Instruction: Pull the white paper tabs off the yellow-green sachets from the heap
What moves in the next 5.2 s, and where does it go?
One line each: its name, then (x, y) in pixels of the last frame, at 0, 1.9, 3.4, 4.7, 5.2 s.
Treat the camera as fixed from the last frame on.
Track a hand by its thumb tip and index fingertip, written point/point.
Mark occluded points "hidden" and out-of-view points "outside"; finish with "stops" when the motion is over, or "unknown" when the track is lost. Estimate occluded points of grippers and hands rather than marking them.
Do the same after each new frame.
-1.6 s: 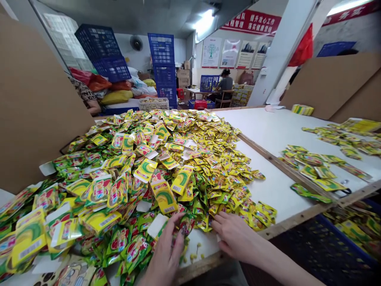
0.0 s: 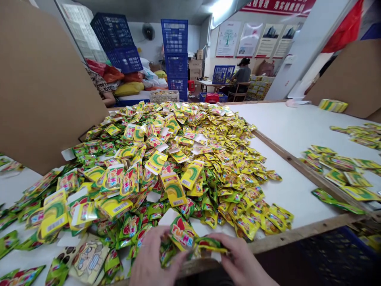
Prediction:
small yellow carton with red logo and white flap: (182, 234) (209, 285) hidden hidden hidden
small yellow carton with green arc: (173, 188) (173, 188) (173, 188) (185, 261) (194, 274)
bunch of yellow and green sachets: hidden hidden (188, 224) (196, 241) hidden
left hand: (181, 248)/(173, 231) outside/(216, 248) (188, 232)/(189, 219) (204, 274)/(202, 239) outside/(207, 232)
right hand: (216, 257)/(202, 243) (230, 285)/outside (204, 232)/(205, 211) (207, 245)/(185, 243) (221, 266)/(198, 269)

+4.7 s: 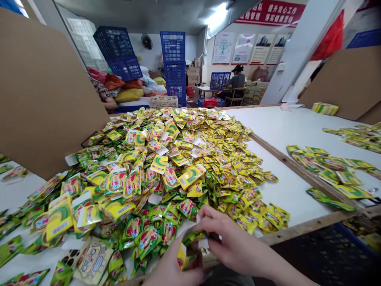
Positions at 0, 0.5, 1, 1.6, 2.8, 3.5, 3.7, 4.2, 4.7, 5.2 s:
small yellow carton with green arc: (186, 253) (193, 265) (214, 265) hidden hidden hidden hidden hidden hidden hidden
small yellow carton with green arc: (192, 176) (192, 176) (192, 176) (192, 176) (197, 172) (196, 243) (198, 246) (202, 257) (222, 259) hidden
bunch of yellow and green sachets: hidden hidden hidden hidden (237, 213) (211, 229) (212, 231) (211, 243) hidden hidden
left hand: (204, 269)/(201, 237) outside/(206, 231) outside/(214, 223) (179, 212)/(183, 204) (202, 175)/(194, 164) (216, 264)/(208, 232) (216, 269)/(213, 241) outside/(218, 257) outside/(231, 228) (189, 199)/(199, 183)
right hand: (206, 240)/(185, 238) (219, 260)/(197, 263) (241, 253)/(230, 265) (254, 231)/(245, 220) (237, 212)/(233, 210) (217, 229)/(205, 233) (226, 231)/(212, 237) (229, 245)/(213, 246) (240, 261)/(226, 268) (277, 179)/(272, 167)

